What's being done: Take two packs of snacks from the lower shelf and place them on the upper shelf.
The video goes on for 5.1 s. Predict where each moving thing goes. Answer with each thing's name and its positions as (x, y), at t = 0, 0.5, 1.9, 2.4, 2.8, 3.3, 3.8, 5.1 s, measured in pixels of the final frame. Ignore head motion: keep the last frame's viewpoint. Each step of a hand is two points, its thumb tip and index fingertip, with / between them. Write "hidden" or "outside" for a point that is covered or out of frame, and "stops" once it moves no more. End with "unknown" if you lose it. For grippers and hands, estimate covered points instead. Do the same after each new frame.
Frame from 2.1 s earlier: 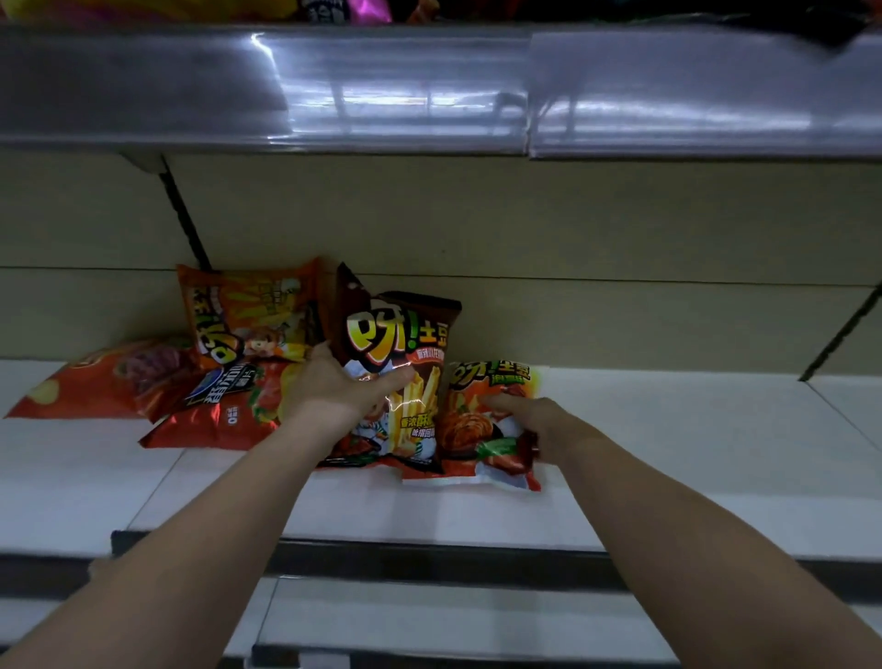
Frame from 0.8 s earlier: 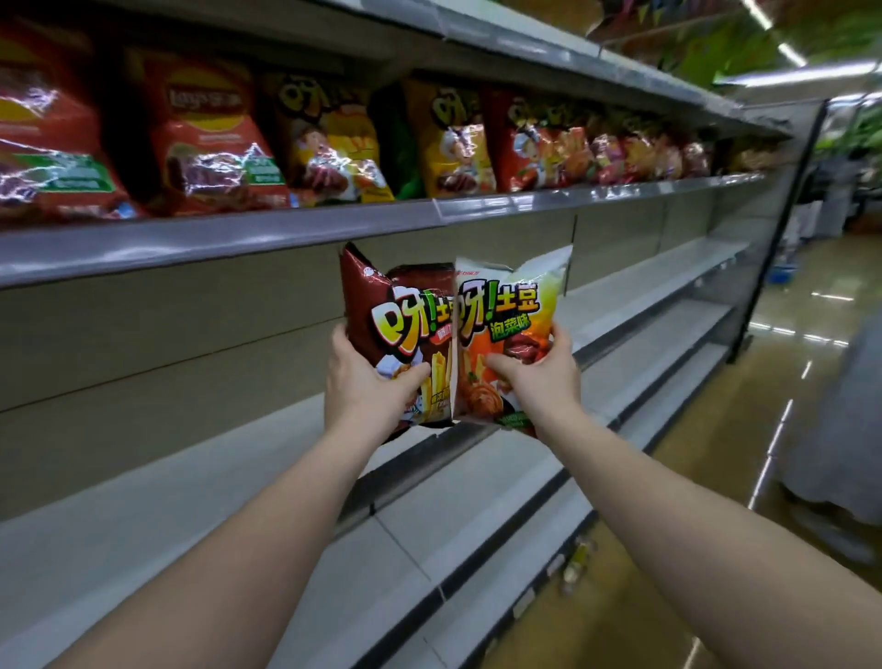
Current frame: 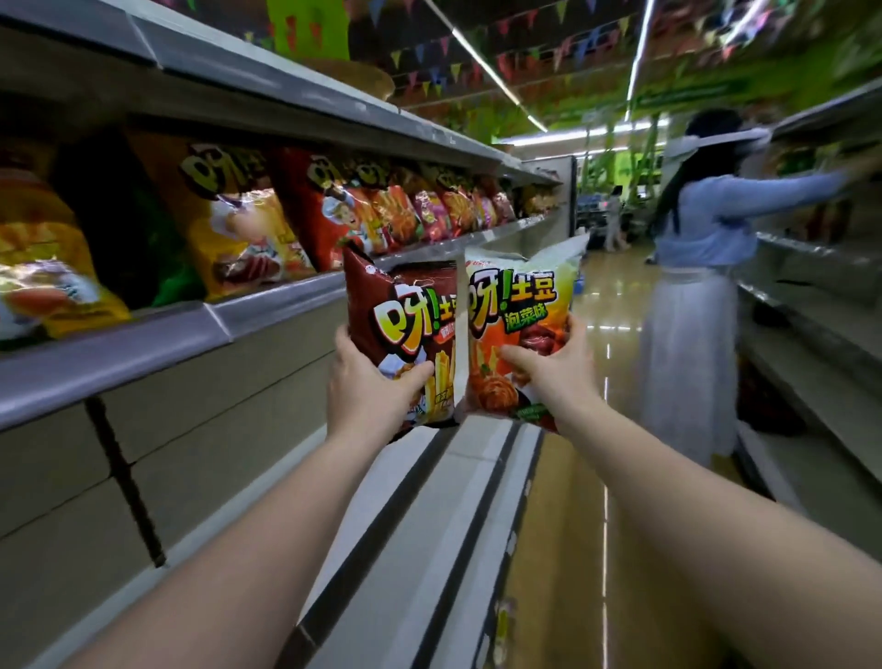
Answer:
dark brown potato sticks bag: (405, 342) (492, 310) (551, 232) (544, 206) (523, 202) (504, 203) stops
white and orange kimchi potato sticks bag: (521, 335) (563, 303) (584, 230) (574, 203) (548, 202) (517, 200) (509, 201) (505, 203)
left hand: (431, 355)/(357, 317) (507, 321)/(458, 296) (558, 234)/(533, 226) (553, 206)/(528, 200) (531, 193)/(511, 201) (510, 190)/(489, 194) (507, 197)/(497, 188) (512, 209)/(500, 192)
right hand: (497, 343)/(546, 309) (548, 310)/(584, 289) (578, 232)/(593, 222) (569, 205)/(579, 198) (548, 192)/(544, 200) (518, 191)/(514, 197) (510, 197)/(510, 200) (510, 196)/(506, 191)

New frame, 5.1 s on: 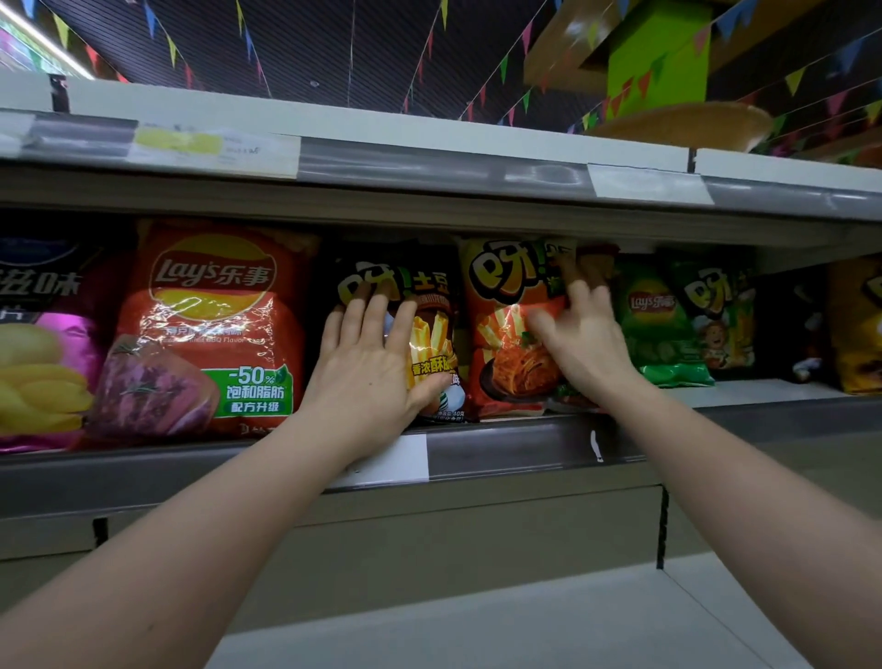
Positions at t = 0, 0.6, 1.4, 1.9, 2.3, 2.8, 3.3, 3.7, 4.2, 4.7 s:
left hand: (447, 364)/(409, 286) (451, 357)/(397, 279) outside unknown
right hand: (524, 305)/(554, 283) (496, 294)/(544, 251) outside unknown

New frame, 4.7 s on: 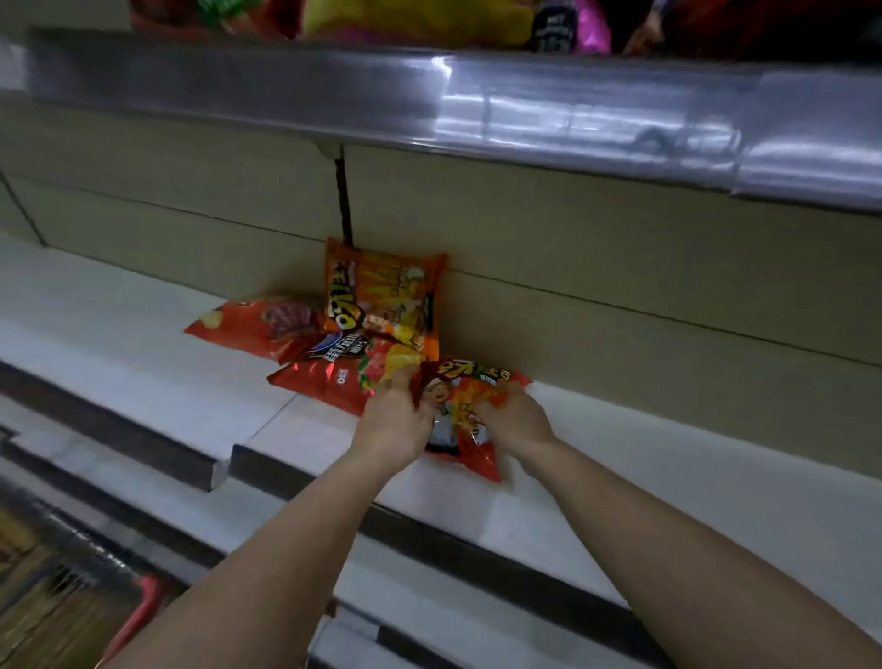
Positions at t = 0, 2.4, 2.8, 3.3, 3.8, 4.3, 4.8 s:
red potato sticks bag: (462, 411) (293, 358) (334, 345) (489, 484) outside hidden hidden
orange potato sticks bag: (384, 297) (401, 279) (456, 306) (704, 506) hidden hidden hidden
left hand: (429, 391)/(414, 364) (299, 320)/(256, 330) (350, 316)/(285, 307) (523, 556)/(456, 449) unknown
right hand: (482, 399)/(485, 400) (381, 281)/(408, 240) (431, 302)/(467, 264) (709, 539)/(799, 495) unknown

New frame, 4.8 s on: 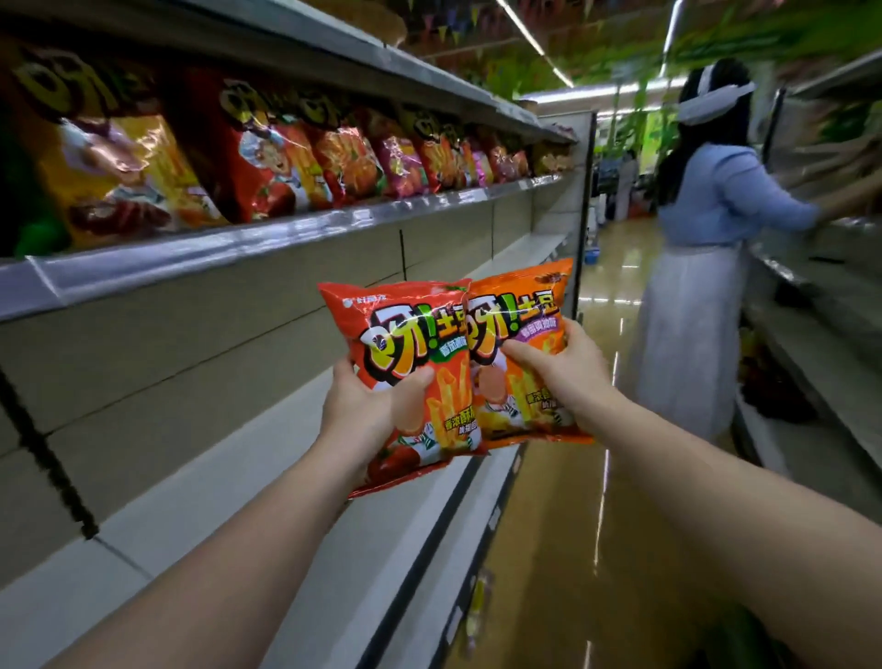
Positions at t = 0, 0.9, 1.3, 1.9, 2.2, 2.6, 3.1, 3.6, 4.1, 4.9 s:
red potato sticks bag: (409, 379) (535, 234) (550, 219) (556, 192) (562, 179) (552, 168) (530, 160) (502, 167) stops
orange potato sticks bag: (524, 356) (596, 225) (596, 213) (592, 187) (594, 173) (581, 163) (561, 157) (535, 159) (529, 161) (526, 164)
left hand: (435, 358)/(377, 343) (562, 214)/(523, 215) (569, 203)/(538, 204) (575, 178)/(550, 179) (582, 165)/(555, 167) (572, 152)/(545, 159) (543, 143)/(526, 152) (517, 152)/(506, 158) (519, 155)/(506, 158) (530, 168)/(522, 150)
right hand: (504, 338)/(535, 320) (586, 209)/(604, 204) (588, 201)/(604, 196) (585, 175)/(596, 174) (588, 164)/(596, 161) (577, 152)/(582, 154) (556, 145)/(556, 152) (533, 147)/(535, 153) (528, 152)/(526, 160) (530, 153)/(522, 158)

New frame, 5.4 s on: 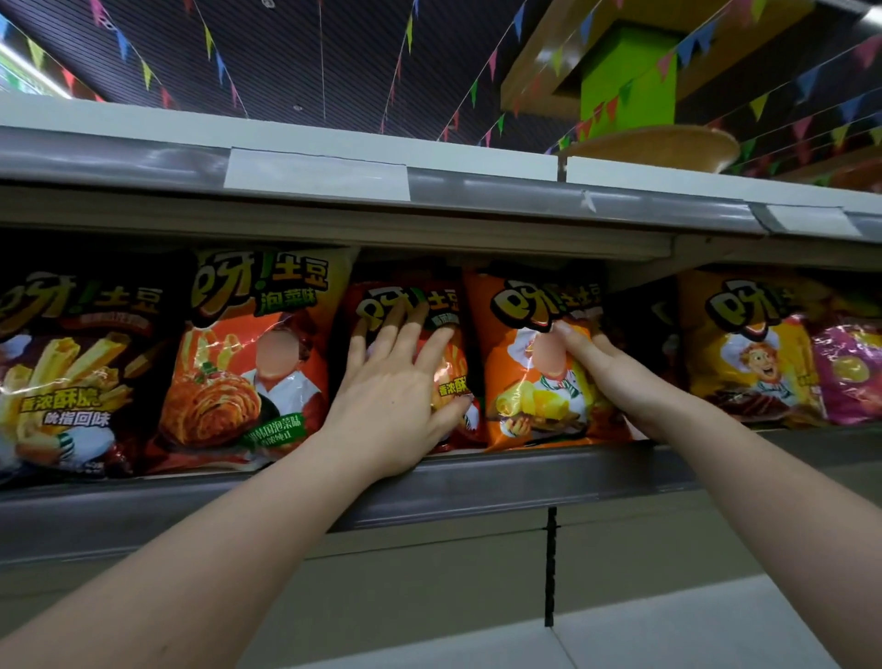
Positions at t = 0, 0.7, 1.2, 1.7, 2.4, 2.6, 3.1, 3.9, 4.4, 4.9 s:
left hand: (471, 382)/(451, 308) (407, 349)/(389, 287) outside outside unknown
right hand: (552, 323)/(566, 332) (467, 319)/(461, 281) outside outside unknown

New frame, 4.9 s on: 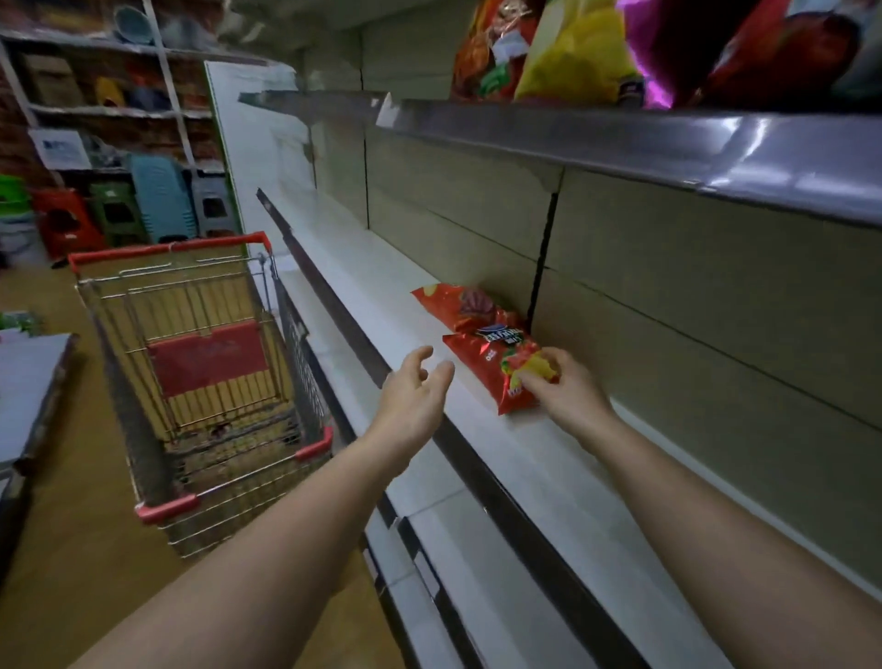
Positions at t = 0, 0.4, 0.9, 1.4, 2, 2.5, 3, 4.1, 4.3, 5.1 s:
red tomato chips bag: (503, 364) (508, 371) (521, 399) (493, 354) (409, 314) (424, 322) (474, 353) (514, 350) (564, 347) hidden
red-orange Lay's chips bag: (464, 306) (464, 306) (464, 306) (464, 306) (465, 305) (479, 320) (523, 379) (551, 396) (602, 398) hidden
left hand: (447, 352)/(430, 337) (450, 319)/(443, 326) (479, 328)/(485, 349) (465, 300)/(452, 301) (394, 268)/(373, 273) (413, 275)/(392, 279) (471, 309)/(451, 304) (504, 319)/(492, 292) (547, 324)/(529, 288) unknown
right hand: (515, 369)/(532, 348) (507, 334)/(528, 325) (508, 340)/(535, 351) (490, 296)/(491, 310) (452, 316)/(482, 290) (472, 333)/(481, 299) (520, 344)/(530, 351) (541, 351)/(584, 376) (586, 355)/(648, 377) unknown

